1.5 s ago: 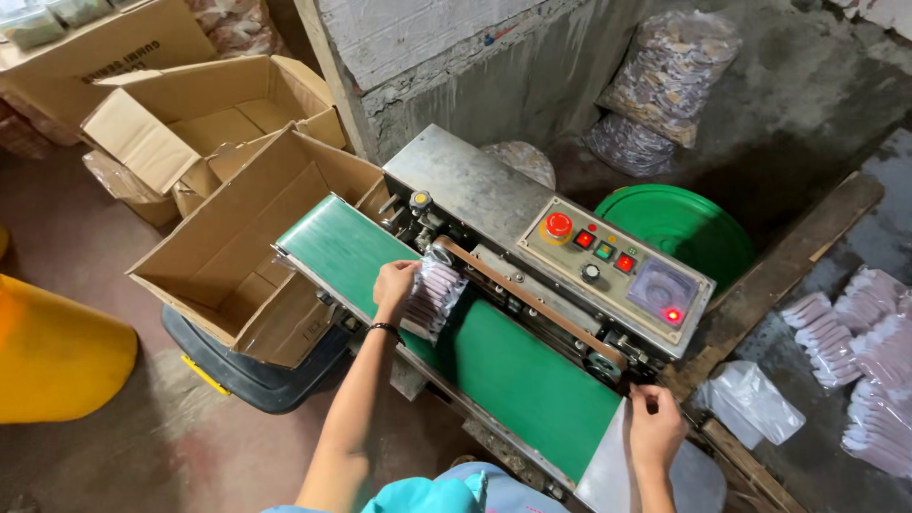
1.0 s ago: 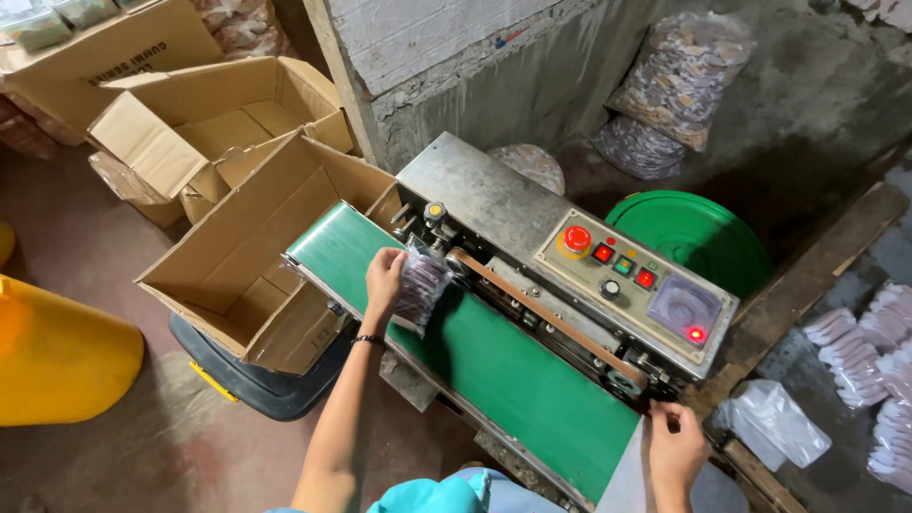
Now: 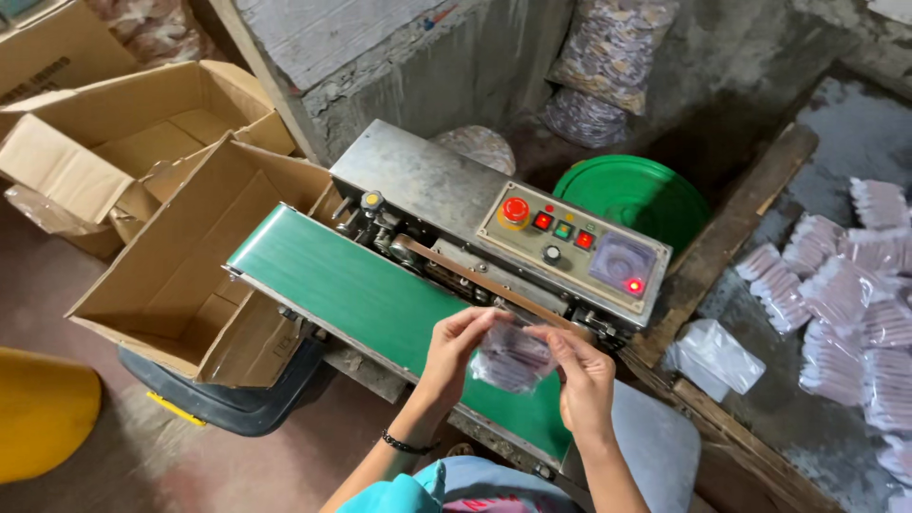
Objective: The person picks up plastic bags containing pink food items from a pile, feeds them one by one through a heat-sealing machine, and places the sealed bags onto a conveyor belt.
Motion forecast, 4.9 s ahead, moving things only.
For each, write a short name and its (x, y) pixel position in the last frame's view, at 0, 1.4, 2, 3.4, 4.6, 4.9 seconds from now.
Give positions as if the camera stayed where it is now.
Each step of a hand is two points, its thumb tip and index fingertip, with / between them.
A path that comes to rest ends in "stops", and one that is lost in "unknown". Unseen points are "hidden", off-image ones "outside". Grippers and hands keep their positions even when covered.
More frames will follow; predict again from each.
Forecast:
clear bag of pink sticks: (512, 358) (488, 293) (488, 293) (488, 293) hidden hidden
clear bag of pink sticks: (832, 363) (839, 364) (852, 409) (640, 439) (607, 403) (592, 398)
left hand: (495, 319)/(510, 317) (456, 357)/(421, 332) (801, 427)/(756, 376) (632, 382)/(624, 360) (579, 357)/(575, 359) (560, 348)/(557, 349)
right hand: (551, 336)/(532, 334) (797, 349)/(864, 318) (813, 417)/(867, 389) (650, 393)/(655, 394) (637, 368)/(635, 370) (623, 360)/(625, 361)

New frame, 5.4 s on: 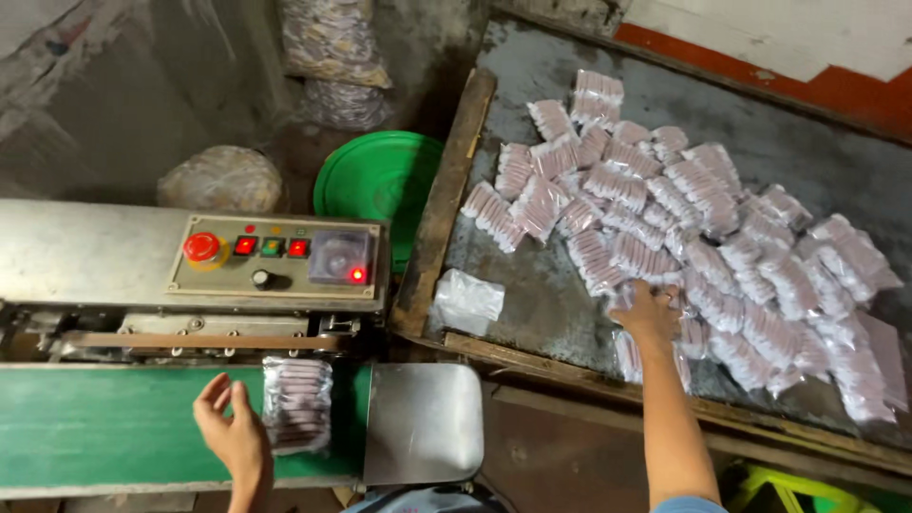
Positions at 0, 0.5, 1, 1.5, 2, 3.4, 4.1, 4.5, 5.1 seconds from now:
clear bag of pink sticks: (298, 405) (236, 402) outside outside outside outside outside outside hidden
clear bag of pink sticks: (644, 302) (632, 299) (356, 446) (302, 447) (299, 451) (348, 446) (360, 398) (332, 399) (270, 394)
clear bag of pink sticks: (593, 262) (593, 262) (593, 262) (593, 262) (593, 262) (593, 262) (593, 262) (593, 262) (581, 247)
left hand: (234, 386)/(222, 378) (250, 381)/(233, 362) (376, 442)/(369, 412) (333, 438)/(317, 408) (302, 420)/(310, 425) (345, 370)/(359, 366) (361, 350)/(361, 350) (331, 356)/(330, 355) (252, 384)/(226, 373)
right hand: (611, 310)/(633, 285) (625, 291)/(640, 281) (365, 408)/(376, 395) (343, 446)/(337, 414) (354, 428)/(349, 418) (403, 360)/(401, 370) (392, 333)/(396, 339) (386, 338)/(389, 344) (558, 269)/(589, 237)

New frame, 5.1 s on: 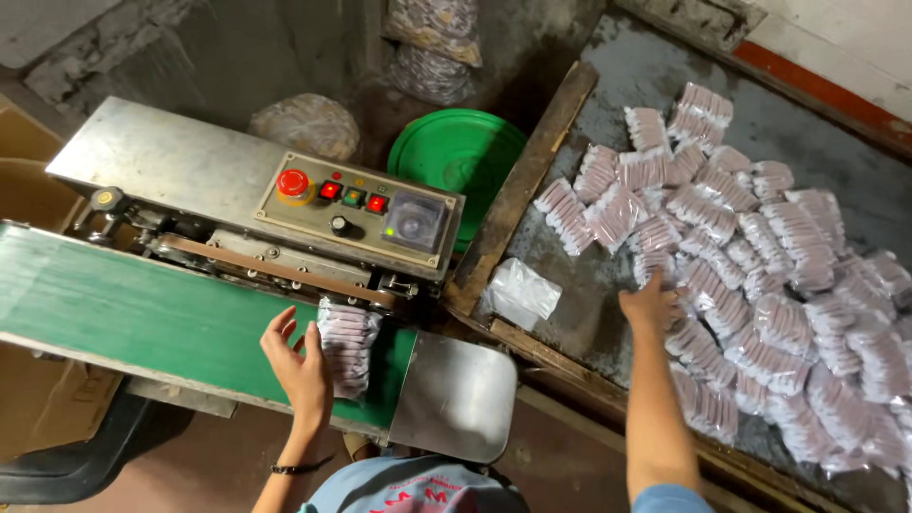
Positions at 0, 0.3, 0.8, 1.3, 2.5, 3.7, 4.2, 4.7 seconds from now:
clear bag of pink sticks: (346, 346) (327, 333) outside stops
clear bag of pink sticks: (654, 272) (599, 281) (590, 286) (571, 317) (404, 410) (389, 407) (404, 388) (384, 369)
left hand: (312, 328)/(292, 311) (313, 327)/(290, 310) (379, 334)/(367, 311) (436, 342)/(435, 322) (412, 357)/(414, 363) (389, 343)/(394, 351) (406, 332)/(408, 343) (374, 322)/(376, 319)
right hand: (625, 289)/(667, 263) (590, 328)/(611, 273) (620, 278)/(645, 283) (574, 294)/(586, 290) (434, 364)/(428, 361) (437, 342)/(429, 351) (448, 335)/(448, 348) (422, 315)/(429, 322)

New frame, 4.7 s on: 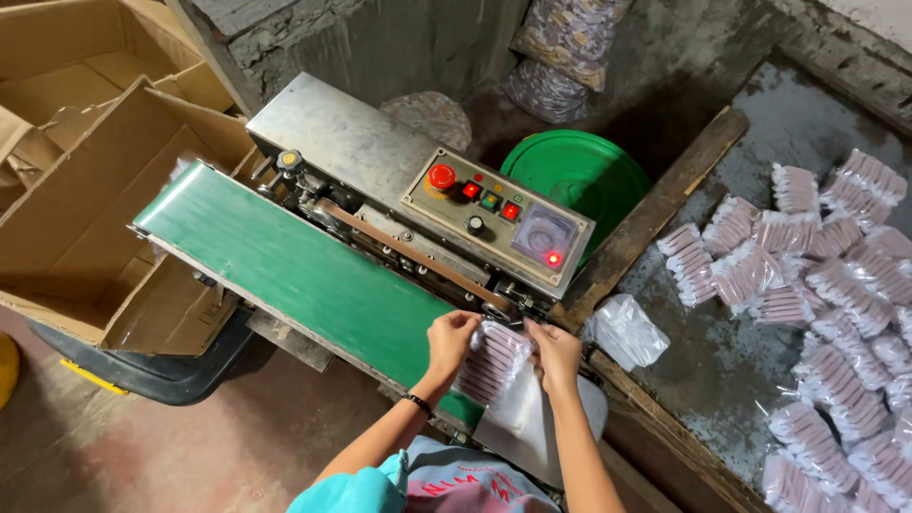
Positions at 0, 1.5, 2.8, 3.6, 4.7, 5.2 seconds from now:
clear bag of pink sticks: (493, 363) (395, 290) (395, 290) (395, 290) (395, 290) hidden
clear bag of pink sticks: (688, 265) (713, 342) (688, 411) (531, 433) (504, 401) (490, 395)
left hand: (480, 317)/(480, 315) (534, 334)/(544, 310) (667, 373)/(680, 370) (542, 360)/(542, 343) (508, 346)/(521, 350) (483, 330)/(488, 344)
right hand: (527, 322)/(531, 330) (680, 334)/(719, 316) (677, 397)/(677, 367) (580, 378)/(585, 383) (541, 371)/(530, 367) (526, 348)/(518, 354)

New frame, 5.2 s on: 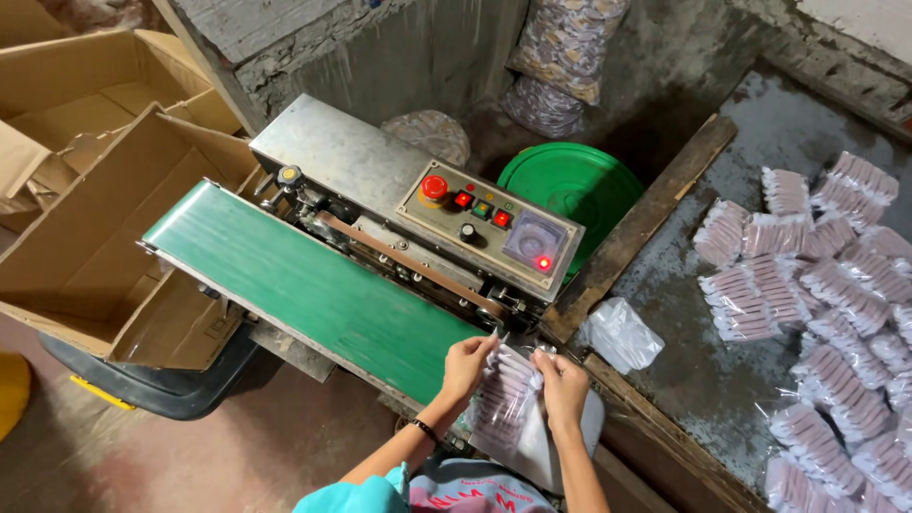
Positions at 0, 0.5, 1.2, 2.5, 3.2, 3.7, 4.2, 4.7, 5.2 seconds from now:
clear bag of pink sticks: (506, 395) (507, 390) (480, 374) (267, 246) stops
clear bag of pink sticks: (737, 304) (737, 304) (737, 304) (704, 366) (610, 394) (519, 403) (501, 388) (466, 366) (449, 335)
left hand: (496, 336)/(501, 350) (506, 342)/(502, 347) (470, 331)/(470, 333) (539, 359)/(547, 344) (602, 364)/(615, 364) (505, 365)/(501, 361) (491, 345)/(484, 335) (444, 327)/(438, 318) (430, 322)/(420, 301)
right hand: (539, 352)/(531, 359) (545, 356)/(535, 360) (525, 341)/(522, 346) (686, 351)/(714, 352) (621, 393)/(616, 380) (548, 365)/(550, 382) (525, 348)/(526, 357) (607, 365)/(599, 363) (770, 400)/(817, 417)

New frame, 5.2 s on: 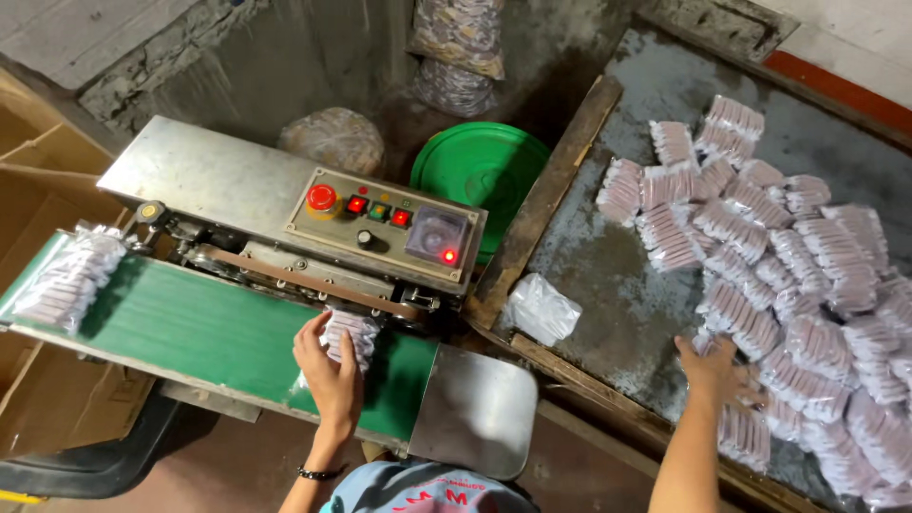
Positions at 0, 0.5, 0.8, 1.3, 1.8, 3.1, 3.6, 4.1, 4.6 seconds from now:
clear bag of pink sticks: (342, 349) (266, 350) (266, 350) (266, 350) (266, 350) (266, 350) (266, 350) hidden hidden
clear bag of pink sticks: (720, 363) (600, 326) (573, 362) (473, 386) (453, 405) (414, 383) (371, 365) (312, 357) (261, 350)
clear bag of pink sticks: (741, 435) (741, 435) (741, 435) (741, 435) (741, 435) (741, 435) (741, 435) (668, 391) (593, 351)
left hand: (342, 335)/(329, 315) (500, 374)/(509, 347) (571, 405)/(570, 354) (451, 342)/(475, 342) (453, 367)/(460, 363) (399, 340)/(404, 343) (330, 341)/(326, 327) (362, 349)/(353, 331) (564, 435)/(555, 374)
right hand: (678, 335)/(718, 341) (587, 328)/(613, 311) (582, 359)/(577, 339) (500, 382)/(493, 358) (509, 361)/(490, 358) (447, 336)/(448, 344) (574, 369)/(566, 360) (635, 389)/(668, 360) (627, 359)/(613, 330)

